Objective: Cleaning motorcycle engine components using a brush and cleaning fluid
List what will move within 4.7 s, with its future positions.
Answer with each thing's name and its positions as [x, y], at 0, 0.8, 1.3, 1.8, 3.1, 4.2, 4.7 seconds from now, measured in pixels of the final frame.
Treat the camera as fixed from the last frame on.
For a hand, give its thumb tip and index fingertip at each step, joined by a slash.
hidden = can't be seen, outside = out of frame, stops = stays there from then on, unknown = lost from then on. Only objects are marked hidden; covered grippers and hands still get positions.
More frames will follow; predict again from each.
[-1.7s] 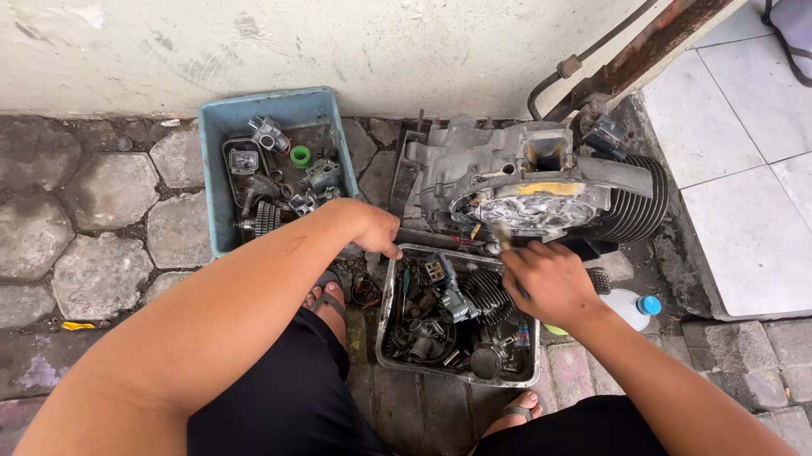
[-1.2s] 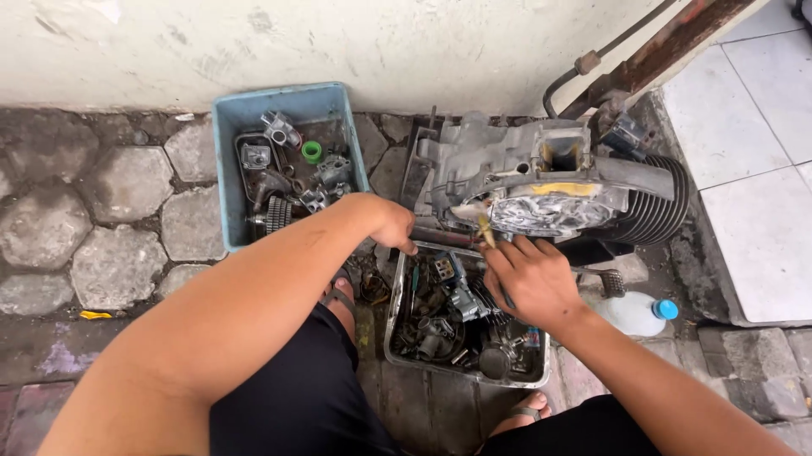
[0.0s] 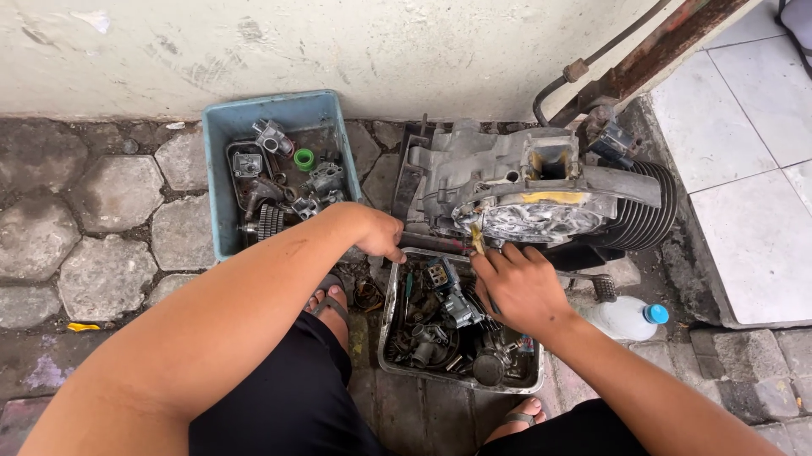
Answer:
wooden paintbrush with black-tipped handle: [482, 260] [500, 262] [501, 258] [505, 261] [555, 266] [488, 264] [466, 278]
left hand: [405, 263]/[391, 242] [410, 263]/[389, 246] [403, 262]/[384, 245] [402, 264]/[387, 244] [421, 263]/[407, 245] [415, 259]/[401, 239] [414, 262]/[399, 241]
right hand: [481, 277]/[480, 266] [504, 278]/[501, 266] [501, 284]/[502, 276] [500, 277]/[502, 270] [550, 287]/[555, 282] [485, 279]/[485, 269] [472, 296]/[472, 288]

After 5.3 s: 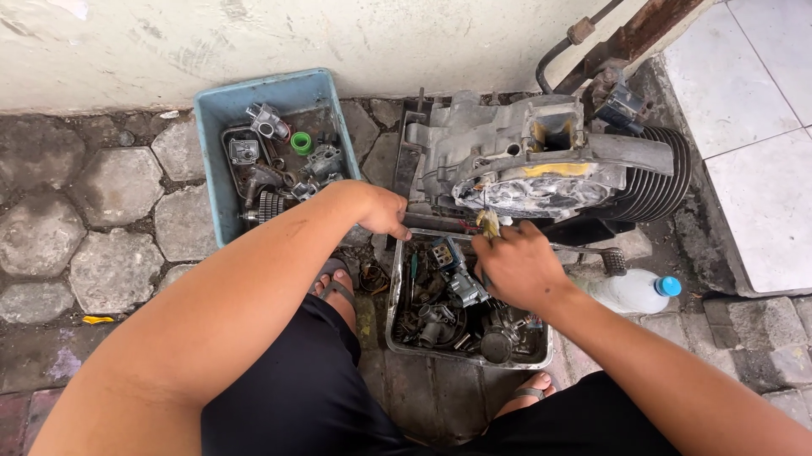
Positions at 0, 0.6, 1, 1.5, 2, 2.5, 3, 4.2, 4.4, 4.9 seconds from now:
wooden paintbrush with black-tipped handle: [488, 238] [494, 237] [489, 245] [485, 241] [518, 246] [544, 206] [494, 229] [544, 208] [523, 207] [521, 220]
left hand: [409, 241]/[393, 221] [412, 240]/[396, 220] [413, 241]/[397, 218] [416, 238]/[400, 218] [420, 236]/[403, 217] [423, 234]/[404, 217] [415, 234]/[398, 218] [417, 229]/[398, 217] stops
right hand: [481, 263]/[484, 253] [491, 253]/[500, 250] [487, 251]/[483, 244] [485, 253]/[488, 246] [513, 254]/[511, 255] [534, 199]/[529, 195] [488, 233]/[490, 236] [540, 207]/[544, 206] [522, 218]/[526, 216] [513, 226]/[511, 222]

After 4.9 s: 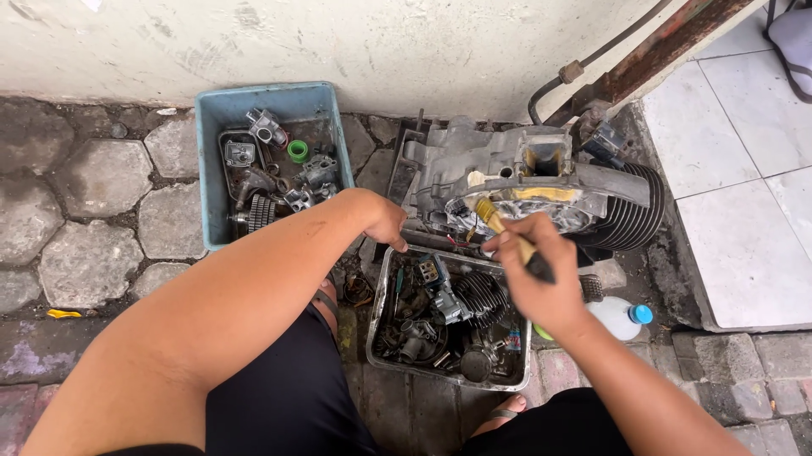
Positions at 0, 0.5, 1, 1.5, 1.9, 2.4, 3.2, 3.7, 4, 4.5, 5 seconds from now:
wooden paintbrush with black-tipped handle: [510, 236] [467, 254] [476, 242] [516, 232] [590, 246] [640, 248] [618, 253] [559, 260] [561, 262] [607, 260] [633, 253]
left hand: [405, 240]/[386, 230] [406, 246]/[390, 229] [401, 247]/[384, 232] [403, 246]/[387, 231] [405, 250]/[395, 228] [422, 250]/[416, 223] [415, 253]/[400, 235] stops
right hand: [502, 240]/[500, 237] [463, 268]/[459, 265] [464, 246]/[464, 245] [504, 235]/[502, 236] [581, 246]/[575, 255] [624, 251]/[619, 247] [610, 256]/[612, 259] [552, 268]/[550, 272] [554, 266]/[552, 270] [602, 257]/[591, 261] [629, 251]/[619, 257]

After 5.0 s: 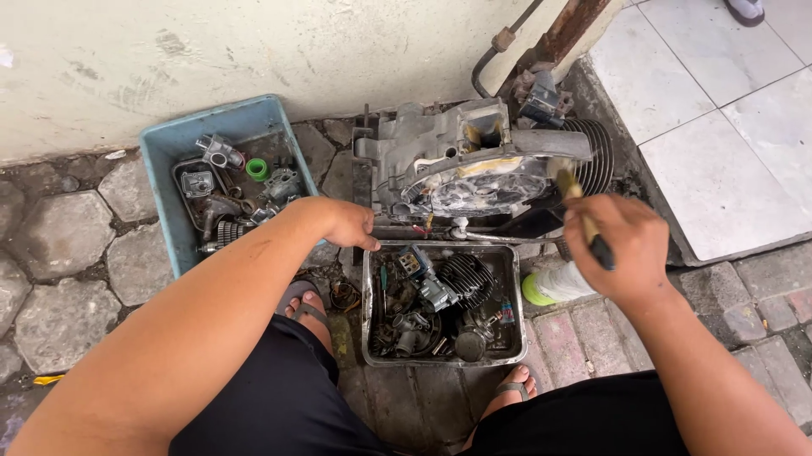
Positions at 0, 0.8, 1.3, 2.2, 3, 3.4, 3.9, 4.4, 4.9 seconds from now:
wooden paintbrush with black-tipped handle: [582, 213] [628, 190] [597, 217] [502, 227] [510, 229] [468, 239] [474, 238] [453, 247] [467, 237]
right hand: [578, 211]/[571, 219] [621, 187]/[618, 186] [593, 220]/[585, 220] [495, 232]/[501, 228] [500, 242]/[510, 236] [465, 251]/[470, 247] [465, 242]/[466, 237] [451, 255]/[454, 251] [463, 243]/[465, 239]

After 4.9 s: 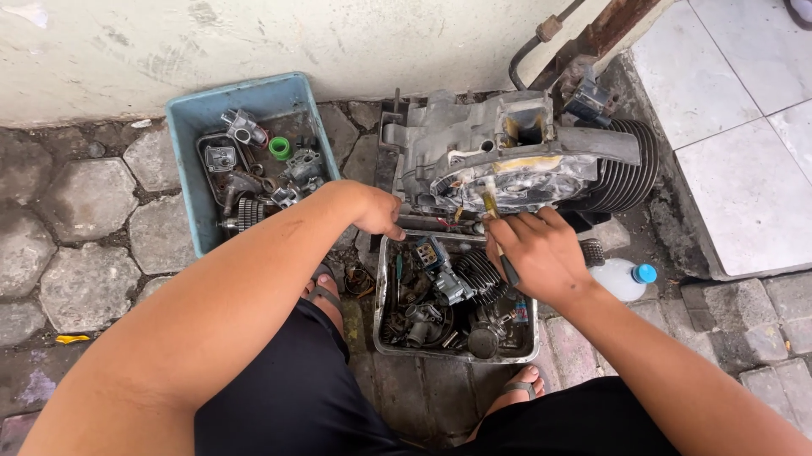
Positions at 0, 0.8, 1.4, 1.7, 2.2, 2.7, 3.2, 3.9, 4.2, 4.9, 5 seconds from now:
wooden paintbrush with black-tipped handle: [499, 232] [519, 238] [526, 239] [533, 238] [530, 234] [521, 241] [483, 236] [491, 230] [486, 237] [503, 236] [523, 229]
right hand: [494, 238]/[496, 234] [514, 239]/[518, 238] [522, 246]/[527, 247] [529, 241]/[531, 238] [527, 241]/[531, 239] [515, 246]/[517, 246] [481, 238]/[482, 232] [484, 233]/[490, 232] [483, 242]/[488, 241] [505, 247]/[502, 240] [518, 242]/[524, 233]

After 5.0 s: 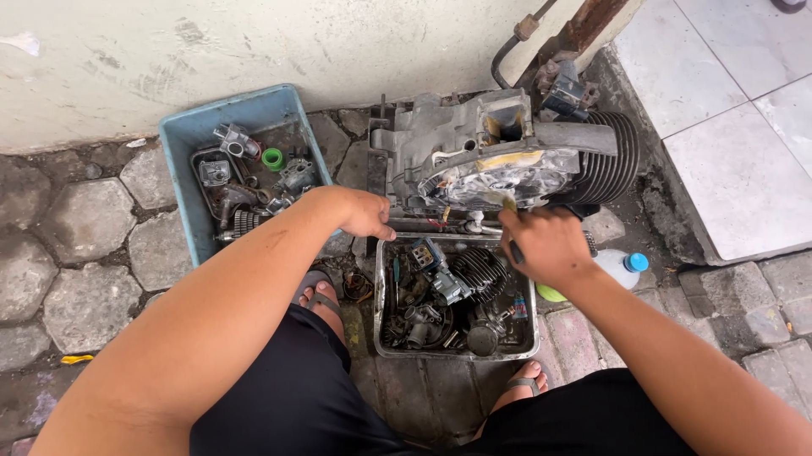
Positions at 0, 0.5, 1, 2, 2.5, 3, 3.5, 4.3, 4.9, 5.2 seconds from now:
wooden paintbrush with black-tipped handle: [511, 225] [550, 227] [522, 231] [517, 239] [550, 226] [529, 237] [566, 223] [559, 224] [570, 221] [560, 219]
left hand: [391, 237]/[379, 219] [397, 240]/[384, 222] [406, 239]/[392, 221] [410, 238]/[394, 220] [408, 237]/[391, 221] stops
right hand: [507, 238]/[512, 229] [536, 231]/[531, 226] [518, 241]/[523, 237] [512, 248]/[512, 241] [535, 224]/[539, 215] [522, 241]/[528, 245] [557, 221]/[570, 227] [548, 215]/[557, 213] [564, 211]/[573, 213] [551, 221]/[558, 220]

